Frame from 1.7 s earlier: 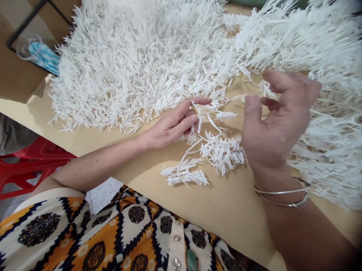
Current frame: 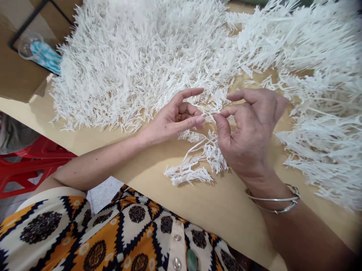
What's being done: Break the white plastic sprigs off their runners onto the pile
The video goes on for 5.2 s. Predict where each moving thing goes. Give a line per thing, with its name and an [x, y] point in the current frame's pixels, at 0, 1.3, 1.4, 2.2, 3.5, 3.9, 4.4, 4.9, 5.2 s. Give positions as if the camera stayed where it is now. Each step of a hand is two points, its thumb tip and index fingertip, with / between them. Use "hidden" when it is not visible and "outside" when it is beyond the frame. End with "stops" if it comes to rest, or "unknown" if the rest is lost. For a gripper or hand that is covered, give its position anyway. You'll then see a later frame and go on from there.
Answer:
white plastic runner with sprigs: [203, 146] [210, 142] [209, 142] [190, 147] [200, 140] [200, 142] stops
left hand: [204, 118]/[208, 92] [198, 109]/[195, 90] [198, 108]/[194, 89] [198, 109]/[193, 94] [205, 112]/[196, 104] [212, 117]/[201, 116] [212, 119]/[195, 125] [208, 109]/[192, 117] [209, 115]/[193, 121]
right hand: [218, 115]/[214, 118] [271, 98]/[288, 73] [267, 99]/[289, 67] [190, 134]/[189, 140] [213, 116]/[216, 110] [214, 117]/[217, 112] [218, 118]/[213, 114] [220, 115]/[223, 93] [209, 119]/[208, 118]

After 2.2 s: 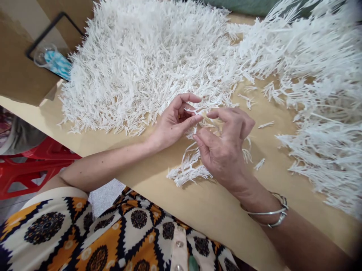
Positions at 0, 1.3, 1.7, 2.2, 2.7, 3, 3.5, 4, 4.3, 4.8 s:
white plastic runner with sprigs: [193, 151] [203, 144] [204, 147] [206, 150] [204, 147] [204, 149] [202, 143] [204, 145] [200, 145] [203, 145]
left hand: [202, 114]/[197, 100] [208, 117]/[200, 109] [216, 122]/[204, 121] [216, 124]/[198, 130] [211, 114]/[195, 121] [212, 120]/[196, 125] [205, 110]/[193, 117] [211, 114]/[194, 119] stops
right hand: [194, 138]/[193, 144] [216, 121]/[220, 115] [218, 122]/[221, 117] [221, 123]/[217, 119] [224, 120]/[226, 99] [212, 123]/[212, 123] [244, 109]/[243, 93] [240, 110]/[230, 113] [216, 122]/[214, 119] [249, 107]/[241, 99]

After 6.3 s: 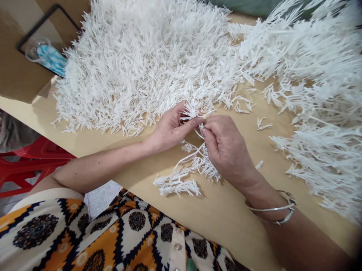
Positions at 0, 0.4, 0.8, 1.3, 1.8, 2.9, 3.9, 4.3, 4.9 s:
white plastic runner with sprigs: [195, 154] [190, 147] [194, 150] [190, 158] [203, 161] [206, 161] [206, 164] [207, 164] [205, 170]
left hand: [209, 119]/[198, 119] [199, 110]/[192, 112] [210, 116]/[197, 116] [203, 114]/[196, 115] [216, 139]/[203, 139] [214, 134]/[199, 142] [216, 139]/[196, 146] [216, 138]/[195, 145] [212, 145]/[189, 148]
right hand: [204, 130]/[201, 136] [203, 141]/[199, 143] [202, 131]/[199, 126] [198, 138]/[198, 142] [212, 127]/[217, 117] [215, 124]/[217, 128] [210, 125]/[215, 132] [233, 114]/[229, 109] [228, 115]/[231, 123]

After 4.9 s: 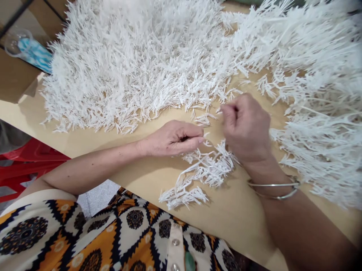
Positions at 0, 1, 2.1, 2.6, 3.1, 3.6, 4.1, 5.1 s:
white plastic runner with sprigs: [200, 165] [196, 157] [201, 139] [196, 149] [200, 150] [202, 150] [191, 152] [195, 154]
left hand: [207, 140]/[184, 143] [204, 112]/[204, 121] [202, 120]/[201, 84] [205, 118]/[206, 89] [204, 128]/[203, 97] [214, 134]/[203, 125] [213, 130]/[196, 129] [210, 134]/[208, 131]
right hand: [222, 109]/[225, 117] [203, 142]/[205, 141] [221, 120]/[221, 113] [200, 124]/[205, 117] [220, 116]/[214, 111] [215, 116]/[224, 115] [213, 113]/[218, 115] [207, 132]/[207, 123]

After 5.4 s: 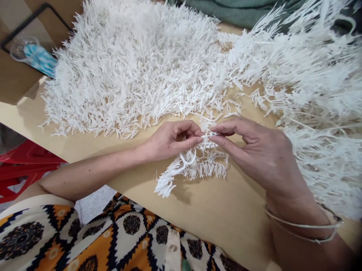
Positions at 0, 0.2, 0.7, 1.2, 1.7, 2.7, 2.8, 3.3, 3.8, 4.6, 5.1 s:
white plastic runner with sprigs: [193, 160] [191, 161] [191, 157] [193, 159] [191, 156] [190, 159] [190, 158] [190, 153] [189, 154] [188, 160] [188, 146]
left hand: [207, 142]/[201, 142] [206, 141]/[203, 139] [207, 136]/[197, 134] [208, 140]/[205, 134] [204, 136]/[205, 132] [211, 138]/[202, 140] [213, 141]/[202, 143] [211, 135]/[205, 138] [208, 135]/[207, 132] [211, 153]/[200, 152] [204, 124]/[199, 121]
right hand: [211, 137]/[210, 132] [211, 137]/[208, 136] [244, 113]/[236, 105] [210, 134]/[211, 132] [215, 128]/[212, 127] [220, 128]/[212, 115] [217, 132]/[207, 125] [214, 135]/[212, 133] [215, 141]/[210, 137] [240, 117]/[237, 120] [206, 136]/[209, 122]

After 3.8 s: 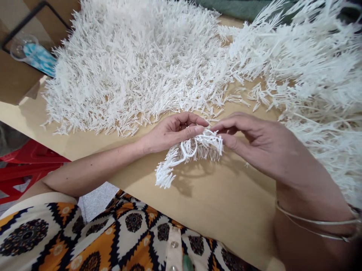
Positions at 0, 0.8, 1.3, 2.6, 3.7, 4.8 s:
white plastic runner with sprigs: [189, 150] [189, 156] [189, 142] [192, 149] [191, 142] [193, 142]
left hand: [209, 130]/[208, 128] [211, 148]/[201, 147] [205, 120]/[199, 116] [206, 135]/[198, 137] [202, 123]/[193, 129] [203, 124]/[193, 128]
right hand: [216, 137]/[211, 133] [241, 111]/[238, 115] [207, 131]/[209, 118] [252, 100]/[252, 121] [222, 119]/[223, 112] [219, 123]/[221, 119]

